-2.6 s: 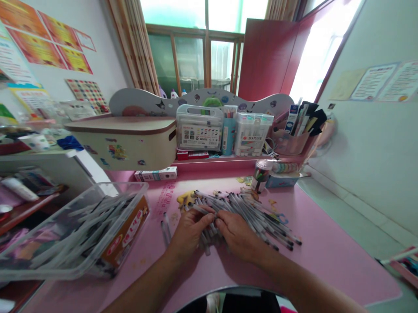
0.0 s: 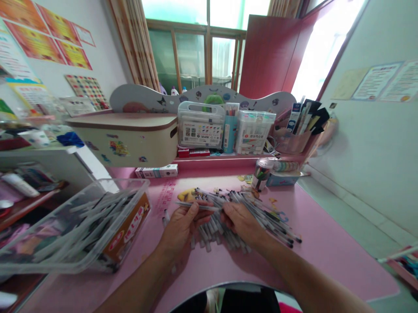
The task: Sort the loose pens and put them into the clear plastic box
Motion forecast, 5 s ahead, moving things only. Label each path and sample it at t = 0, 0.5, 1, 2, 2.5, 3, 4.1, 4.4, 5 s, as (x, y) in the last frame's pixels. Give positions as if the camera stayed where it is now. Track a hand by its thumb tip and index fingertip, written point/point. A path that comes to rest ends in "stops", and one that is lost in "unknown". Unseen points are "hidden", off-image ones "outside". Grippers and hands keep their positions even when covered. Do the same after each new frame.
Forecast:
translucent grey gel pen: (199, 207) (198, 206) (198, 206) (199, 208) (213, 193) (205, 227) (175, 203) hidden hidden
left hand: (202, 201)/(206, 204) (202, 201)/(206, 204) (201, 202)/(204, 204) (197, 200)/(200, 204) (183, 197)/(185, 193) (209, 214)/(214, 211) (182, 217)/(182, 204) unknown
right hand: (222, 203)/(222, 219) (218, 209)/(222, 215) (218, 207)/(222, 218) (218, 218)/(217, 215) (223, 204)/(223, 212) (226, 217)/(220, 213) (226, 214)/(217, 198) (225, 216)/(215, 201) (226, 215)/(215, 202)

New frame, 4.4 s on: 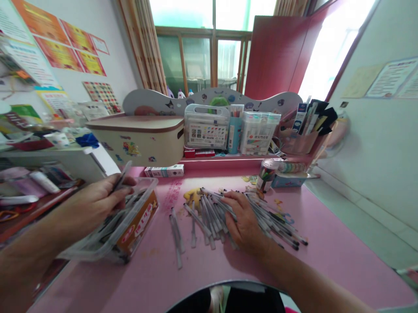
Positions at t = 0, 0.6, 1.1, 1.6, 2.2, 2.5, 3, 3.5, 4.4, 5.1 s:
translucent grey gel pen: (176, 241) (176, 241) (176, 241) (178, 229) (212, 199) (214, 200) (215, 201) (209, 204) (204, 228) (206, 205)
right hand: (229, 215)/(220, 200) (230, 214)/(220, 201) (230, 215)/(219, 201) (230, 216)/(219, 204) (225, 213)/(217, 215) (222, 215)/(219, 224) (218, 215)/(205, 214) (220, 215)/(218, 225) (230, 199)/(225, 204) (230, 197)/(236, 212)

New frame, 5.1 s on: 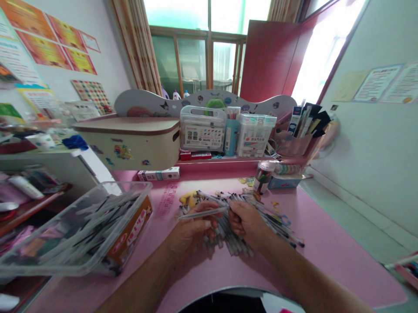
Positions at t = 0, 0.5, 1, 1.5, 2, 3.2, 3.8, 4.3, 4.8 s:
translucent grey gel pen: (204, 213) (202, 206) (203, 208) (202, 208) (202, 207) (204, 209) (197, 208) (203, 209) (214, 203)
left hand: (215, 224)/(216, 209) (204, 205)/(208, 205) (206, 206)/(209, 206) (207, 206)/(209, 205) (208, 205)/(209, 205) (205, 202)/(204, 209) (196, 201)/(199, 204) (204, 202)/(206, 207) (171, 198)/(171, 193)
right hand: (228, 201)/(233, 216) (223, 208)/(222, 211) (223, 206)/(223, 223) (218, 212)/(222, 222) (220, 209)/(221, 212) (220, 218)/(217, 223) (222, 217)/(221, 220) (214, 216)/(221, 220) (222, 211)/(226, 219)

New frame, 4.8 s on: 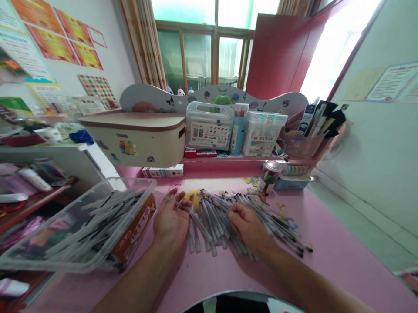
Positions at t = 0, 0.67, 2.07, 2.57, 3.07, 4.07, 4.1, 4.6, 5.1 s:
translucent grey gel pen: (219, 203) (220, 231) hidden hidden hidden hidden hidden hidden hidden
translucent grey gel pen: (190, 234) (190, 234) (190, 234) (190, 234) (190, 234) (215, 208) (215, 207) (215, 210) (214, 211)
left hand: (176, 195)/(176, 190) (222, 220)/(226, 218) unknown
right hand: (228, 212)/(231, 220) (224, 222)/(218, 225) (233, 219)/(224, 213) (235, 217)/(226, 211) (236, 215)/(228, 207) (226, 220)/(218, 205) (228, 217)/(220, 203) (227, 220)/(220, 223) (222, 219)/(209, 211)

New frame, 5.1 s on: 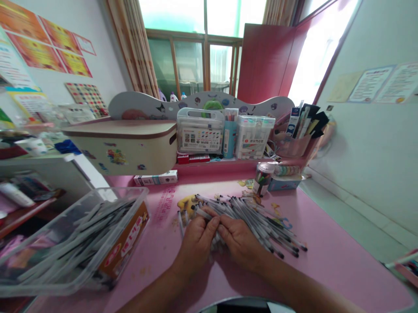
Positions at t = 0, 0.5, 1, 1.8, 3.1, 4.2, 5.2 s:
translucent grey gel pen: (208, 217) (199, 223) (218, 197) (201, 208) (201, 209) (199, 208) (208, 226)
left hand: (217, 217)/(219, 227) (208, 214)/(215, 210) (206, 213)/(202, 193) (211, 206)/(209, 207) (211, 207)/(209, 208) (207, 203)/(205, 207) (206, 210)/(209, 212)
right hand: (216, 224)/(203, 217) (222, 217)/(220, 212) (219, 214)/(221, 226) (221, 211)/(226, 222) (220, 213)/(224, 220) (224, 221)/(222, 218) (229, 225)/(225, 216)

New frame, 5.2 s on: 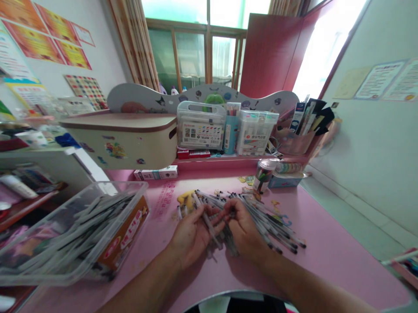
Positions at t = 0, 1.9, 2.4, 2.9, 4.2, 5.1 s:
translucent grey gel pen: (180, 216) (180, 216) (180, 216) (176, 230) (210, 208) (207, 206)
right hand: (229, 221)/(225, 212) (228, 218)/(220, 204) (226, 222)/(218, 207) (225, 224)/(216, 209) (218, 216)/(217, 231) (215, 219)/(209, 225)

